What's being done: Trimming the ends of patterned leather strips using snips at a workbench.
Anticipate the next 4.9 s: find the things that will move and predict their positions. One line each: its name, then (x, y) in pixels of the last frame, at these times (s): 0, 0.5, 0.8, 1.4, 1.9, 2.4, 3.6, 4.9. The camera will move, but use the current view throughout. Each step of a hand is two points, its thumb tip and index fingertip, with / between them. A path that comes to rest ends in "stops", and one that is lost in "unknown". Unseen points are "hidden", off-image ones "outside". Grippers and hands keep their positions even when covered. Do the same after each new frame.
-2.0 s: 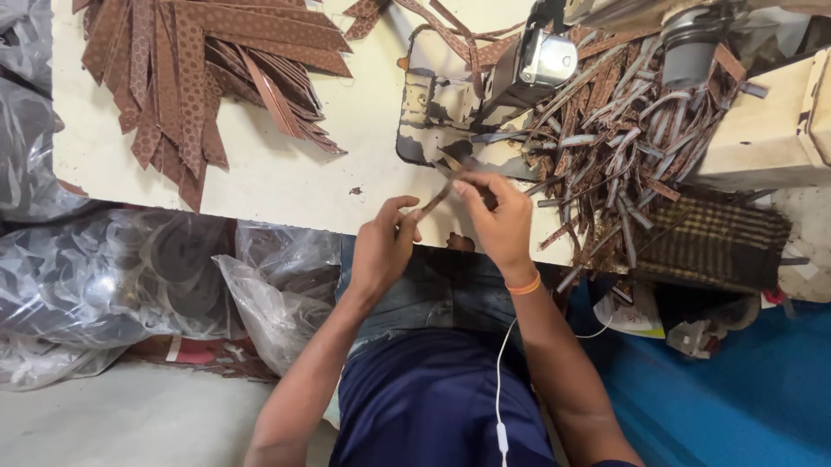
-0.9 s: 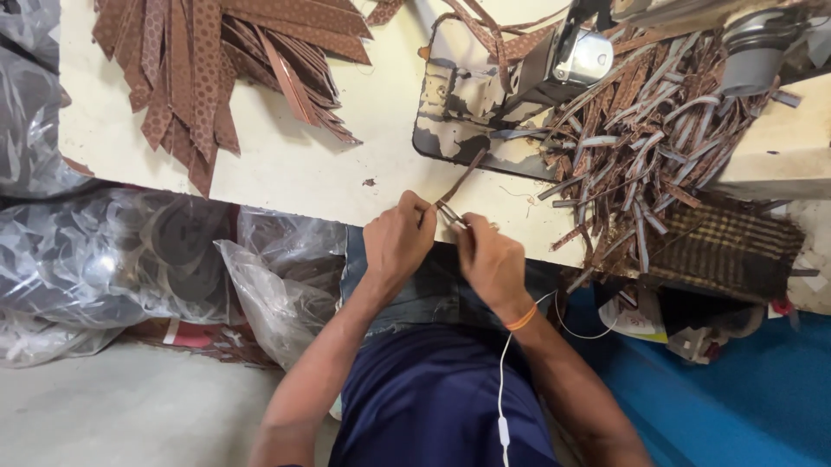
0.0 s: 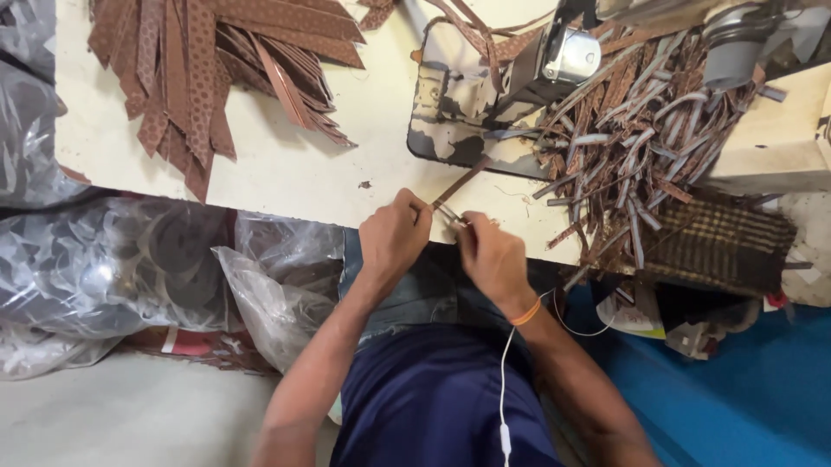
red-handled thread snips: (453, 218) (535, 225) stops
narrow brown leather strip: (456, 185) (454, 185) (452, 187) (452, 186) (443, 196) (445, 192) (417, 245) (481, 205)
left hand: (427, 207)/(417, 212) (426, 207)/(414, 212) (426, 206)/(415, 213) (428, 206)/(416, 212) (427, 206)/(416, 212) (428, 206)/(415, 212) (376, 204)/(380, 194) (478, 235)/(482, 229)
right hand: (459, 224)/(466, 215) (452, 207)/(457, 193) (512, 173)/(512, 174) (451, 199)/(451, 197) (452, 189)/(457, 179) (463, 181)/(469, 175) (446, 242)/(439, 230) (491, 263)/(478, 245)

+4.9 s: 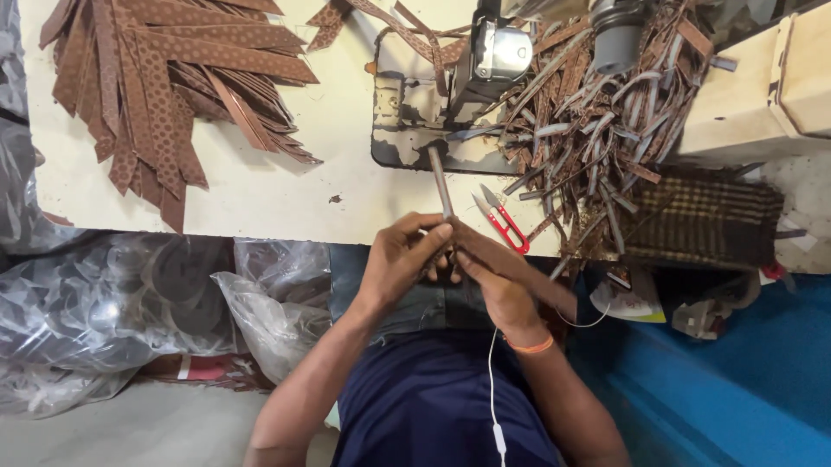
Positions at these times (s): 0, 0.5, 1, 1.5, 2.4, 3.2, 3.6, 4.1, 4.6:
narrow brown leather strip: (444, 201) (446, 208) (470, 233) (477, 239) (478, 240) (457, 238) (486, 139) (461, 85) (463, 75)
wide patterned leather strip: (513, 269) (497, 242) (499, 287) (496, 272) (494, 283) (478, 243) (512, 174) (491, 80) (507, 72)
left hand: (443, 231)/(449, 225) (439, 210)/(442, 199) (458, 259)/(470, 246) (466, 272)/(470, 258) (469, 277)/(464, 263) (454, 231)/(436, 200) (485, 140)/(458, 102) (463, 52)/(442, 32) (461, 59)/(452, 21)
right hand: (460, 257)/(447, 241) (465, 280)/(460, 267) (481, 242)/(482, 233) (482, 249)/(482, 239) (478, 235)/(498, 217) (473, 237)/(474, 230) (483, 185)/(513, 143) (478, 83)/(496, 50) (478, 71)/(493, 30)

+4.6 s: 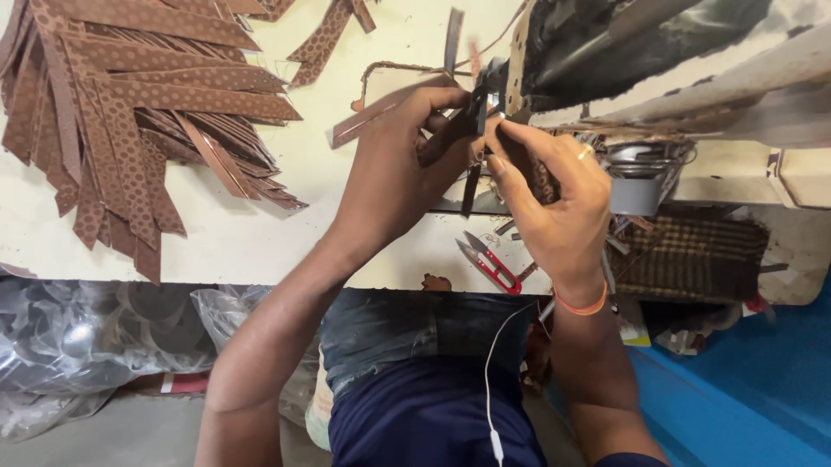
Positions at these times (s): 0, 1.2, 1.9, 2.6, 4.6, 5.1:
red-handled thread snips: (490, 265) (487, 262) (450, 221) (444, 198) (455, 200) (455, 200)
narrow brown leather strip: (474, 162) (533, 135) (542, 126) (542, 126) (456, 53) (429, 118)
wide patterned leather strip: (522, 162) (512, 206) (549, 213) (549, 213) outside (381, 103)
stitched leather strap piece: (383, 113) (383, 113) (387, 193) (236, 107) hidden hidden
left hand: (472, 145)/(462, 101) (481, 183)/(459, 125) (387, 214)/(376, 208) (248, 170)/(231, 143) (439, 2)/(453, 41) (413, 220)/(432, 223)
right hand: (492, 161)/(510, 124) (491, 260)/(497, 243) (450, 200)/(428, 194) (440, 230)/(443, 209) unknown

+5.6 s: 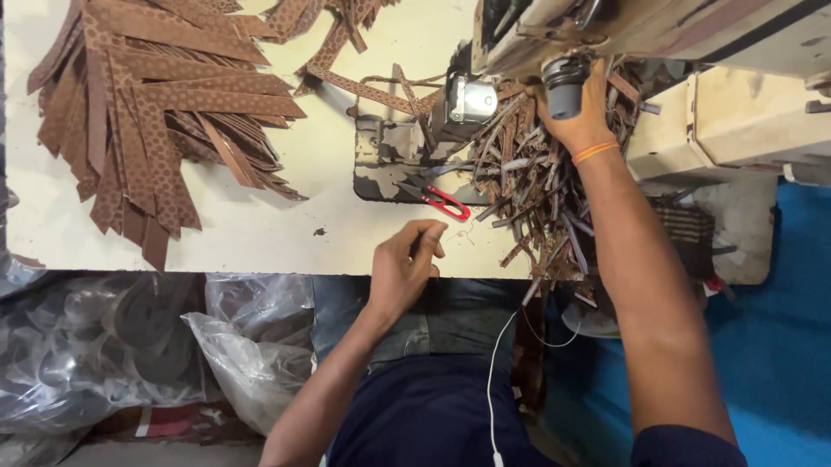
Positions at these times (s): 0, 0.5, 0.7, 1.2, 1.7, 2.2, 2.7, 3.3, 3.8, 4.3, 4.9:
red-handled thread snips: (435, 198) (435, 198) (435, 198) (435, 198) (435, 198) (442, 237) (416, 255) (427, 239) (402, 255) (449, 215) (455, 216)
narrow brown leather strip: hidden hidden hidden (521, 171) (410, 197) (400, 221) (398, 218) (395, 218) (397, 218) (388, 228) (373, 244)
left hand: (437, 231)/(442, 226) (434, 245)/(435, 236) (425, 238)/(426, 228) (507, 177)/(502, 169) (372, 234)/(376, 237) (370, 246)/(358, 245) (371, 247)/(360, 250) (367, 252)/(360, 256) (368, 249)/(360, 255) (365, 253)/(359, 260) (363, 255)/(357, 258)
right hand: (532, 86)/(547, 72) (564, 85)/(565, 72) (564, 99)/(575, 98) (555, 119)/(550, 125) (484, 187)/(484, 177) (440, 242)/(444, 239) (413, 257)/(421, 261) (414, 253)/(423, 257) (408, 256)/(417, 257) (441, 224)/(450, 216) (374, 241)/(383, 231)

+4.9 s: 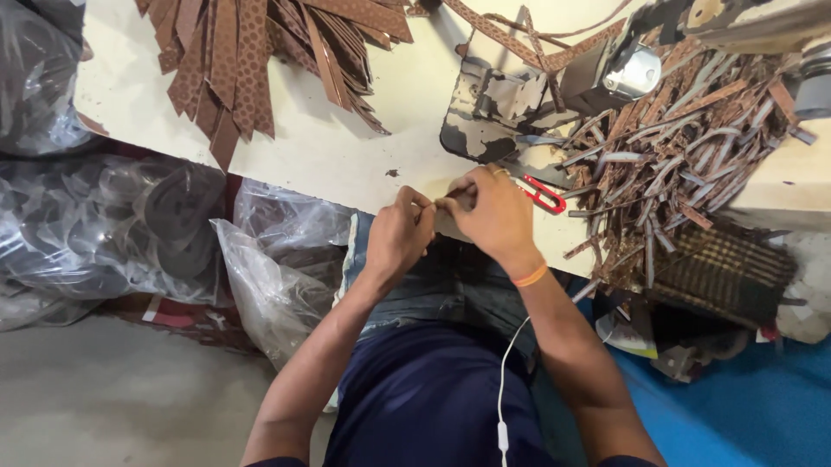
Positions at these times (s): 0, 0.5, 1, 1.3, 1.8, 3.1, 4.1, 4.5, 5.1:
narrow brown leather strip: (447, 198) (442, 200) (446, 197) (469, 187) (479, 190) (539, 221) (538, 247) (551, 246) (539, 222)
wide patterned leather strip: hidden hidden hidden hidden hidden (552, 282) (548, 280) (556, 296) (554, 256)
left hand: (432, 208)/(424, 209) (432, 207)/(423, 211) (430, 208)/(421, 212) (441, 233)/(433, 226) outside (518, 239)/(521, 222) (521, 280)/(520, 258) (529, 274)/(526, 261) (528, 246)/(520, 229)
right hand: (449, 196)/(461, 188) (458, 188)/(462, 181) (471, 184)/(473, 179) (471, 198)/(465, 198) (481, 197)/(476, 193) (544, 274)/(540, 259) (542, 251)/(557, 237) (557, 238)/(583, 230) (548, 241)/(557, 224)

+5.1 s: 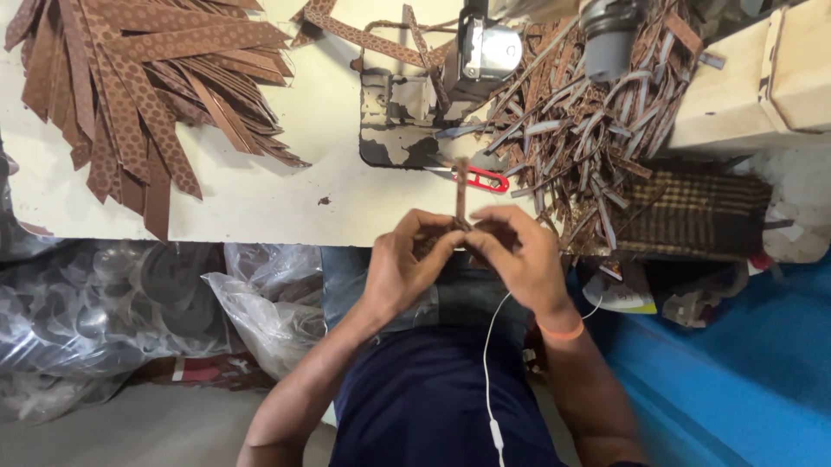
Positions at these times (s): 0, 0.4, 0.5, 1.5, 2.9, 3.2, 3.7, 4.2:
red-handled thread snips: (478, 178) (478, 178) (478, 178) (478, 178) (472, 187) (417, 117) (423, 158) (434, 170)
narrow brown leather strip: (426, 57) (426, 57) (426, 57) (426, 57) (267, 102) (286, 110) hidden hidden
narrow brown leather strip: (461, 214) (466, 178) (489, 119) (439, 25) (515, 31) (515, 31) (515, 31) hidden
wide patterned leather strip: (491, 241) (505, 184) (502, 167) (489, 70) (514, 121) (514, 121) (514, 121) (473, 53)
left hand: (458, 240)/(450, 224) (474, 165)/(457, 117) (475, 152)/(459, 105) (448, 47)/(431, 20) (357, 84)/(338, 50) (352, 113)/(350, 97) outside (447, 86)/(454, 51)
right hand: (477, 230)/(482, 210) (477, 189)/(501, 138) (474, 179)/(503, 120) (459, 67)/(479, 29) (478, 172)/(461, 174) (431, 115)/(412, 147) (428, 169)/(440, 154) (509, 92)/(486, 35)

